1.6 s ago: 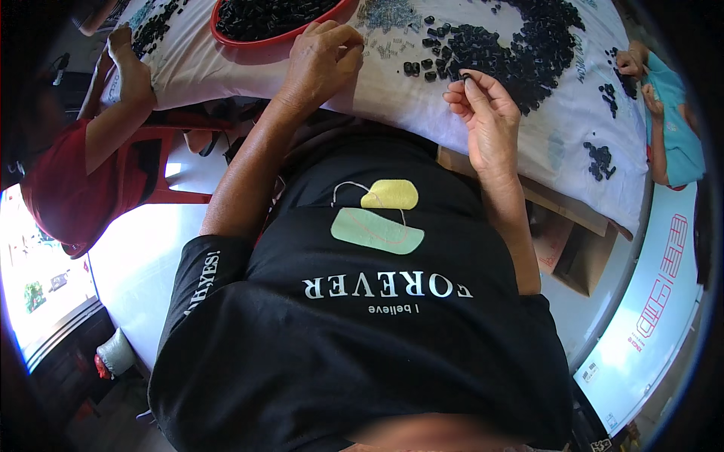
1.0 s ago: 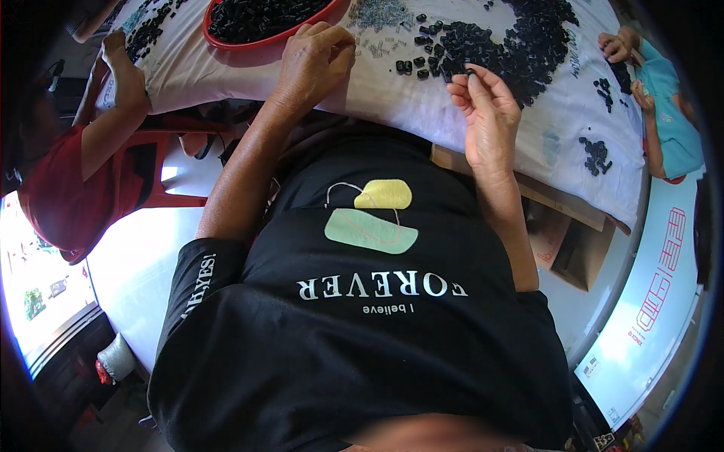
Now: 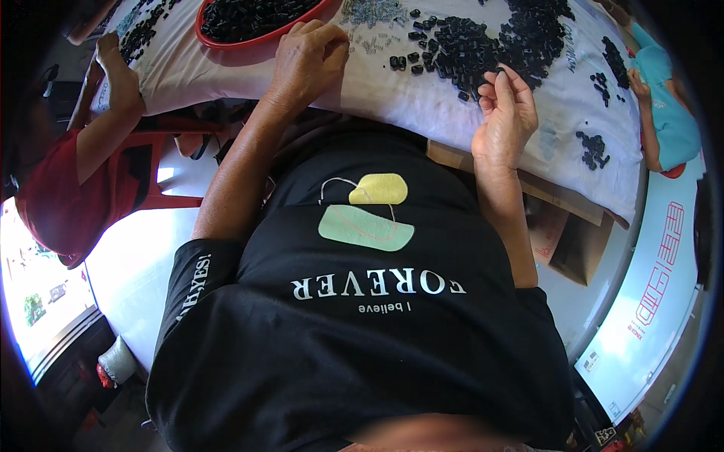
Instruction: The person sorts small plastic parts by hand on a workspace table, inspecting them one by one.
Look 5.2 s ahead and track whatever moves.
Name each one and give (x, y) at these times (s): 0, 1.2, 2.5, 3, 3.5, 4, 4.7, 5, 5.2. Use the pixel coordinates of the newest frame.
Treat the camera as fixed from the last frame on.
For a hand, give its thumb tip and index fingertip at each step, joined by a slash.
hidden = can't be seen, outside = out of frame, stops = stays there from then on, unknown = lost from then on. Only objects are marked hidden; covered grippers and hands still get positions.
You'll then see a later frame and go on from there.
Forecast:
small black plastic part: (499, 70) (497, 68) (489, 67) (493, 68) (487, 64) (495, 66) (486, 61) stops

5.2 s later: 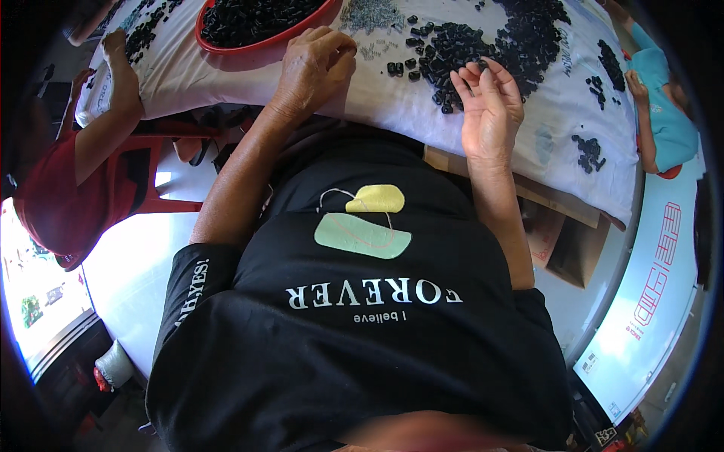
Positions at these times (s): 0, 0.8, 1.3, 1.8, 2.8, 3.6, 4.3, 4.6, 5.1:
small black plastic part: (483, 66) (473, 68) (440, 77) (422, 84) (416, 95) (491, 72) (502, 73) (510, 73) (516, 75)
left hand: (350, 57)/(349, 45) (340, 52)/(339, 44) (345, 56)/(344, 49) (398, 84)/(402, 74) (405, 97)/(405, 85) (388, 83)/(394, 76) (418, 73)/(422, 66) (458, 101)/(464, 98) (459, 106)/(467, 100)
right hand: (485, 74)/(486, 63) (479, 77)/(477, 65) (449, 81)/(442, 73) (432, 84)/(422, 81) (421, 93)/(411, 90) (497, 77)/(493, 70) (507, 81)/(505, 72) (516, 81)/(514, 73) (521, 81)/(520, 74)

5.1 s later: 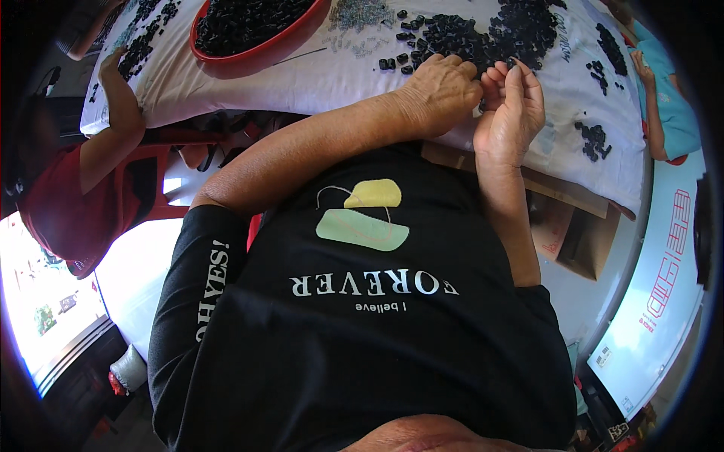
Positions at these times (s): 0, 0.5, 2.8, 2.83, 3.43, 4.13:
small black plastic part: (511, 63) (509, 61) (419, 76) stops
left hand: (456, 98)/(465, 92) (451, 97)/(456, 88) (406, 75)/(413, 66) (407, 75)/(412, 66) (407, 76)/(411, 69) (407, 80)/(411, 79)
right hand: (517, 69)/(515, 62) (515, 69)/(513, 62) (428, 78)/(421, 72) (428, 78)/(421, 72) (426, 80)/(420, 75) (425, 82)/(420, 79)

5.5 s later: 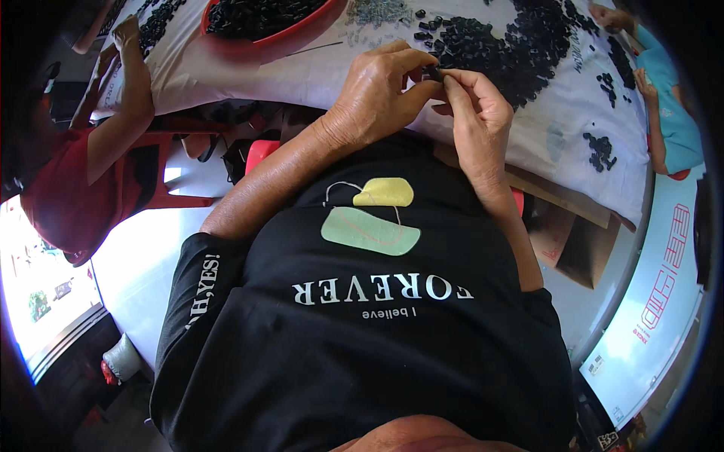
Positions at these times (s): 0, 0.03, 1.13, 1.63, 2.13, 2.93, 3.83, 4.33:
small black plastic part: (437, 75) (437, 75) (435, 79) (401, 53) hidden hidden hidden hidden
small black plastic part: hidden hidden hidden hidden (452, 106) (453, 105) (444, 76) (439, 76)
left hand: (431, 85)/(431, 63) (431, 83)/(431, 61) (429, 89)/(435, 68) (406, 65)/(408, 45) outside (445, 107)/(448, 99) (431, 81)/(432, 68) (434, 86)/(433, 66)
right hand: (451, 80)/(440, 74) (451, 80)/(440, 75) (447, 82)/(437, 76) (465, 77)/(456, 69) (488, 75)/(478, 67) (527, 82)/(529, 69) (456, 76)/(452, 71) (442, 84)/(444, 73)

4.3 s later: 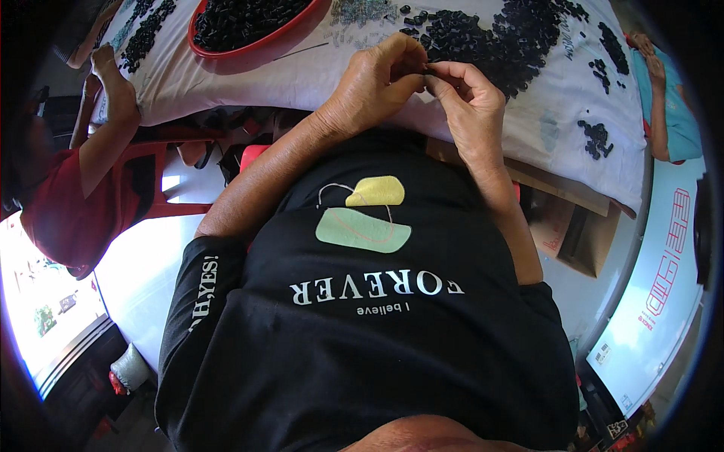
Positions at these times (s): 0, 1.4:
left hand: (422, 81)/(420, 61) (362, 52)/(362, 46)
right hand: (430, 79)/(432, 67) (447, 70)/(444, 62)

